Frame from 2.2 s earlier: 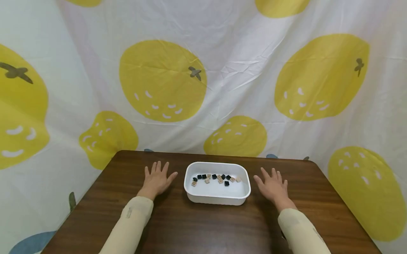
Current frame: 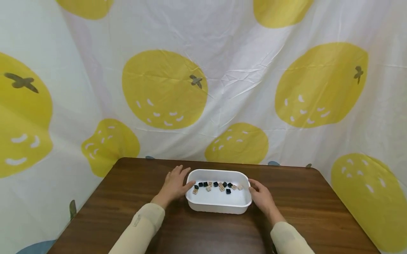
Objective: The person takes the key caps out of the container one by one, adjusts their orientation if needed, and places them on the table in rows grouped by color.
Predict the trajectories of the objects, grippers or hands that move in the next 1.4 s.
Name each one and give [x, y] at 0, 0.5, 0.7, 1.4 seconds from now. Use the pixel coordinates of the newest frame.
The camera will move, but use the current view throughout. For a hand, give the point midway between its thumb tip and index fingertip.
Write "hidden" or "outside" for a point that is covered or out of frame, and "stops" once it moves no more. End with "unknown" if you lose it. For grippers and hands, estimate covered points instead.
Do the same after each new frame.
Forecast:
left hand: [195, 172] [196, 178] [198, 182] [200, 181]

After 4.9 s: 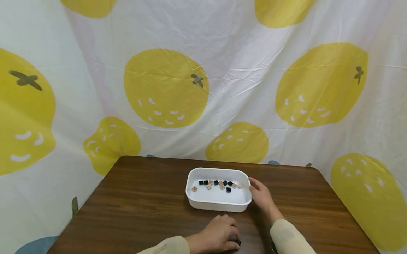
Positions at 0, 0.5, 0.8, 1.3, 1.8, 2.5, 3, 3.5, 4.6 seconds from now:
black key cap: [238, 242] [237, 236] [236, 232] [238, 238] [239, 239] [235, 228] stops
left hand: [239, 238] [240, 231] [237, 228] [238, 231] [239, 233] [233, 224] [234, 222] [235, 221] [201, 175]

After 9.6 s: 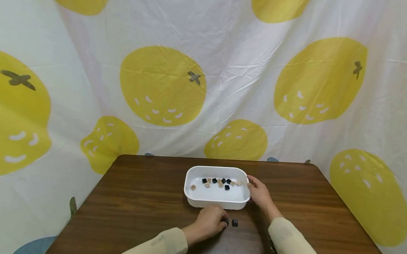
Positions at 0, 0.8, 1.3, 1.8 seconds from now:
left hand: [228, 218] [232, 217] [218, 191] [194, 180]

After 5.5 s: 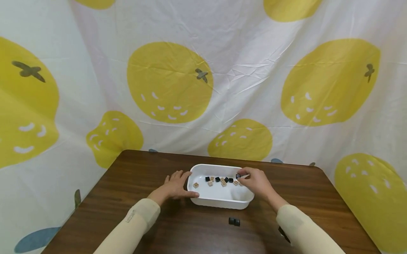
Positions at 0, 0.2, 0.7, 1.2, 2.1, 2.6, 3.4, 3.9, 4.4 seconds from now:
black key cap: [238, 176] [241, 175] [240, 177] [241, 181] [244, 222] stops
right hand: [238, 173] [241, 172] [240, 174] [242, 178] [245, 216] [245, 217] [242, 188] [230, 175] [231, 176]

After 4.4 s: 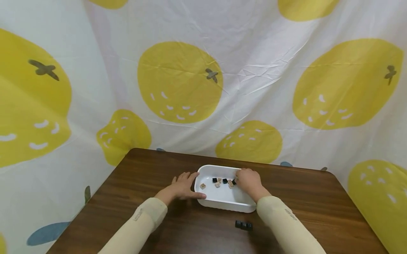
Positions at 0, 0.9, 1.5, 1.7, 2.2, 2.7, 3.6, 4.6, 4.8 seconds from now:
black key cap: [234, 181] [232, 182] [234, 180] [234, 180] [238, 182] [252, 194] [260, 224] [255, 227] [255, 226]
right hand: [238, 178] [235, 181] [232, 178] [232, 178] [237, 179] [251, 191] [258, 219] [254, 221] [253, 221]

